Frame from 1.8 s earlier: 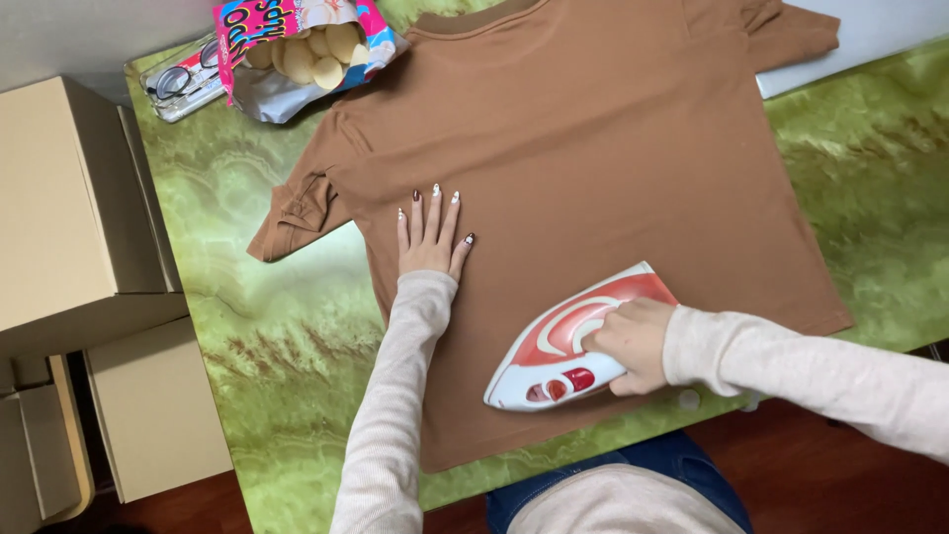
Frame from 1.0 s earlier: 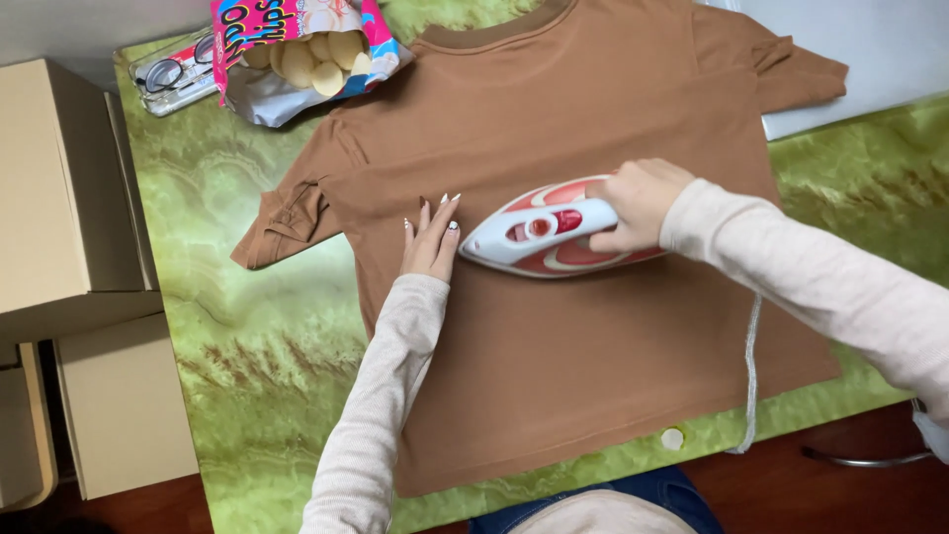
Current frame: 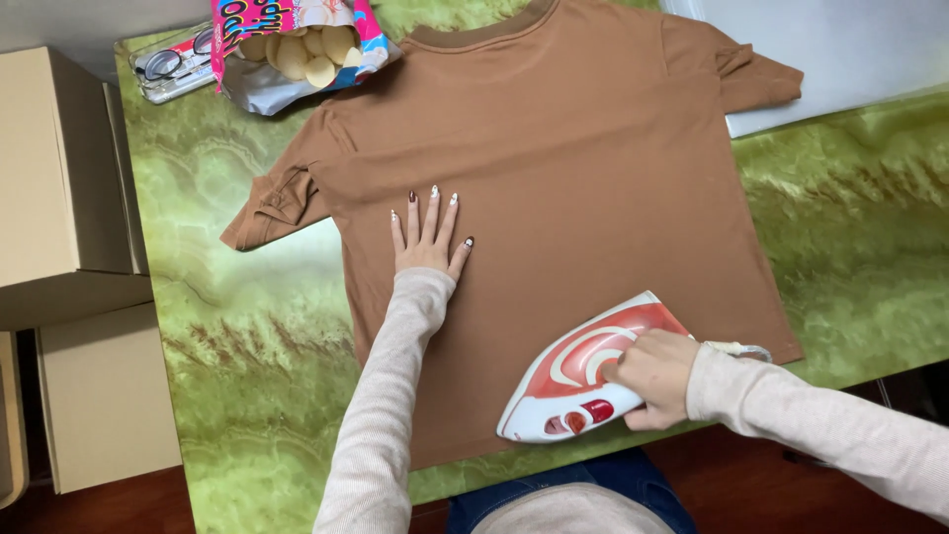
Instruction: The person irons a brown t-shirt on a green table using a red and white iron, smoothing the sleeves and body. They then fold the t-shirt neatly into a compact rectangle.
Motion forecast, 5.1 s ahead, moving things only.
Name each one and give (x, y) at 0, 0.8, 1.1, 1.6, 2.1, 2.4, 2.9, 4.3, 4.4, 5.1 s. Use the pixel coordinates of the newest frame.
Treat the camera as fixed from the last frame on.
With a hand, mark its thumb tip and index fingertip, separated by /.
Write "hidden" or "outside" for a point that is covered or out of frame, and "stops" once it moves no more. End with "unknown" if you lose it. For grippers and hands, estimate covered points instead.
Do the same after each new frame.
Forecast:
right hand: (631, 416)/(617, 383) (609, 217)/(613, 181) (611, 224)/(615, 197) (659, 373)/(646, 340) (682, 380)/(661, 343) (656, 237)/(654, 196) (660, 237)/(649, 209) (702, 178)/(687, 143) (700, 175)/(685, 142) (767, 364)/(739, 338)

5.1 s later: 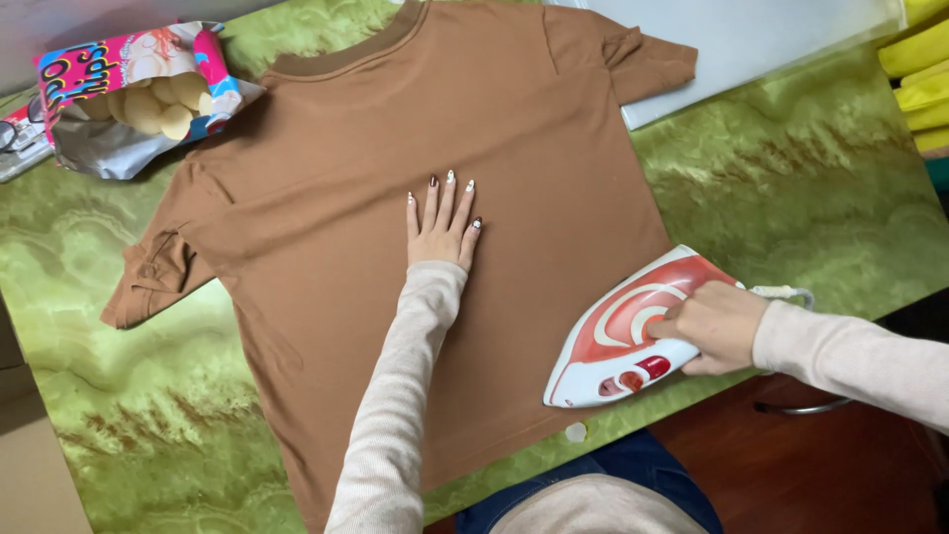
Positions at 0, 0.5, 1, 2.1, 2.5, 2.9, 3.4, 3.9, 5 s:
left hand: (478, 223)/(473, 187) (502, 196)/(503, 160) (510, 182)/(515, 159) (528, 198)/(520, 161) (446, 217)/(430, 177) (367, 259)/(346, 223) (391, 241)/(372, 205) (395, 239)/(372, 203) (378, 268)/(360, 232)
right hand: (684, 365)/(657, 340) (668, 322)/(673, 297) (648, 156)/(638, 121) (770, 376)/(737, 346) (686, 369)/(671, 333) (479, 310)/(495, 297) (463, 285)/(460, 280) (585, 218)/(588, 229) (437, 317)/(440, 316)

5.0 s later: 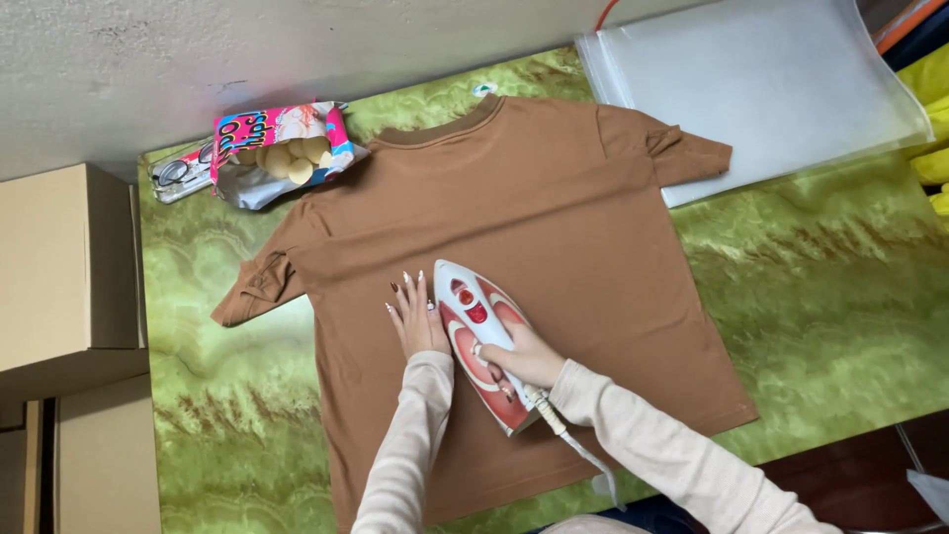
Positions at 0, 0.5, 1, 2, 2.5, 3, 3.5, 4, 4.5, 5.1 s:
left hand: (431, 308)/(420, 276) (455, 311)/(441, 279) (438, 324)/(420, 286) (476, 363)/(460, 327) (469, 366)/(453, 328) (494, 416)/(463, 373) (576, 449)/(594, 413) (574, 440)/(581, 398) (505, 349)/(500, 313) (513, 343)/(510, 308)
right hand: (479, 352)/(481, 353) (658, 270)/(660, 280) (570, 351)/(569, 347) (666, 348)/(667, 356) (642, 373)/(642, 371) (536, 467)/(536, 461) (692, 418)/(696, 421) (693, 415)/(697, 405) (563, 406)/(561, 399) (678, 295)/(675, 306)

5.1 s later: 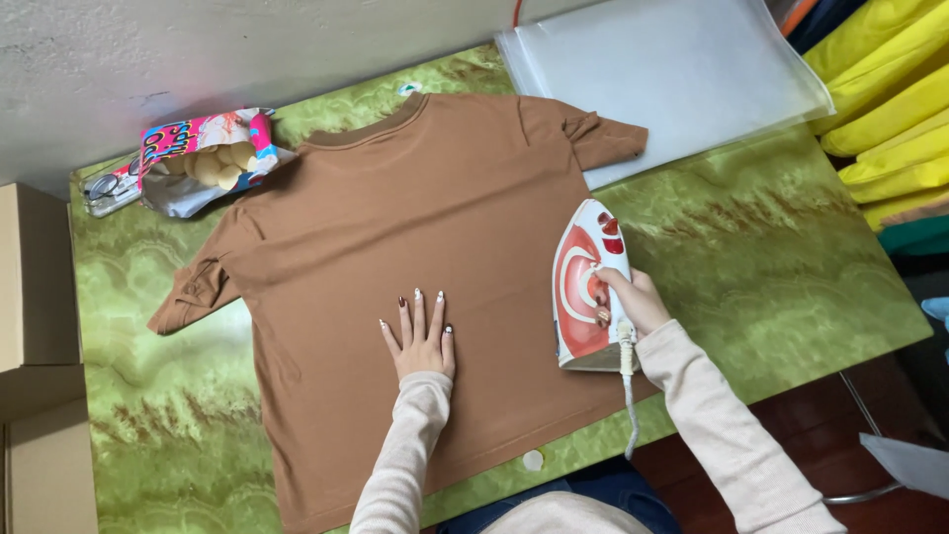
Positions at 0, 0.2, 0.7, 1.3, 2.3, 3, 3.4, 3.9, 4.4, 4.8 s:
left hand: (448, 331)/(442, 297) (448, 329)/(441, 296) (470, 377)/(454, 333) (500, 387)/(498, 349) (234, 374)/(211, 348) stops
right hand: (592, 271)/(593, 282) (570, 288)/(570, 293) (504, 419)/(520, 363) (629, 337)/(629, 350) (381, 316)/(391, 319) (298, 368)/(304, 367) (460, 333)/(465, 337) (410, 360)/(418, 363) (250, 445)/(261, 435) (336, 411)/(344, 408)

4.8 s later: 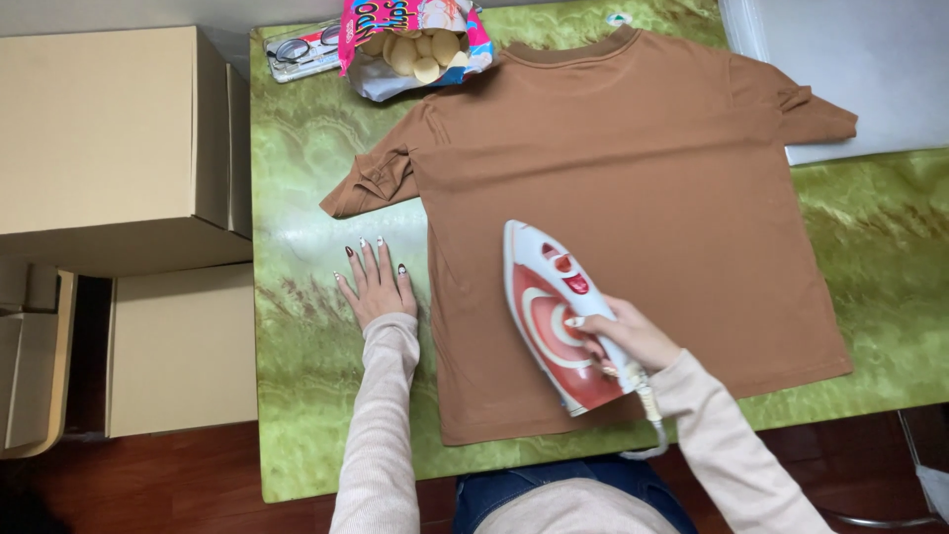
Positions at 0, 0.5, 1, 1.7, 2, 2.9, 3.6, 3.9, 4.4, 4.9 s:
left hand: (404, 272)/(384, 243) (402, 273)/(383, 246) (401, 276)/(378, 247) (382, 346)/(375, 315) (386, 361)/(377, 332) (440, 423)/(426, 385) (539, 359)/(510, 335) (538, 359)/(511, 335) (535, 359)/(507, 335) (499, 325)/(466, 291)
right hand: (573, 323)/(571, 323) (684, 341)/(679, 347) (562, 387)/(560, 382) (548, 378)/(544, 372) (536, 335)/(533, 332) (616, 481)/(612, 474) (691, 405)/(685, 403) (787, 374)/(780, 379) (864, 346)/(865, 358) (623, 379)/(620, 375)

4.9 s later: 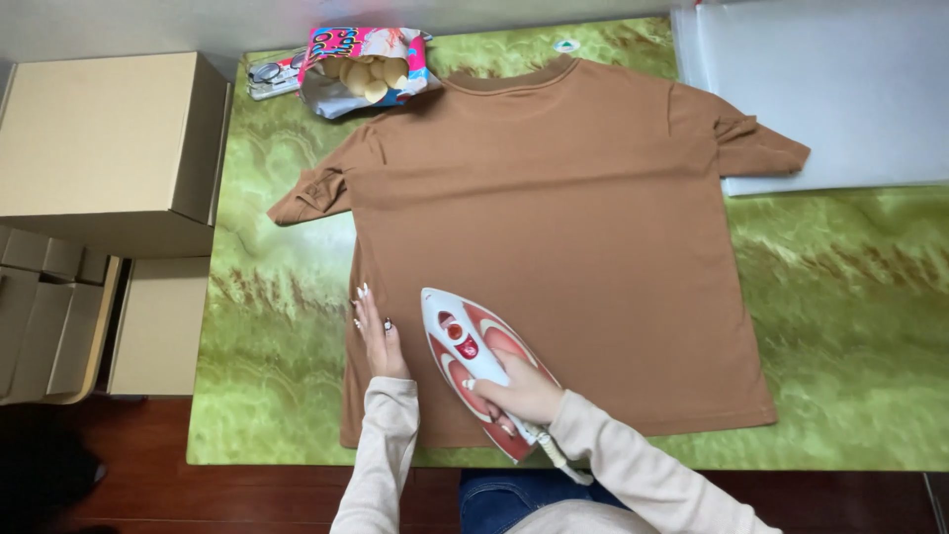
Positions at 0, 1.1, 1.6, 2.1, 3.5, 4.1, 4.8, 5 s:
left hand: (389, 327)/(367, 292) (456, 304)/(442, 272) (435, 275)/(416, 242) (469, 255)/(451, 222) (320, 289)/(301, 265) (326, 295)/(314, 270) (354, 306)/(364, 292) (376, 333)/(361, 288)
right hand: (473, 389)/(476, 385) (721, 319)/(717, 331) (556, 321)/(555, 321) (516, 268)/(516, 269) (520, 284)/(522, 291) (375, 302)/(382, 301) (428, 425)/(430, 426) (440, 478)/(454, 470)

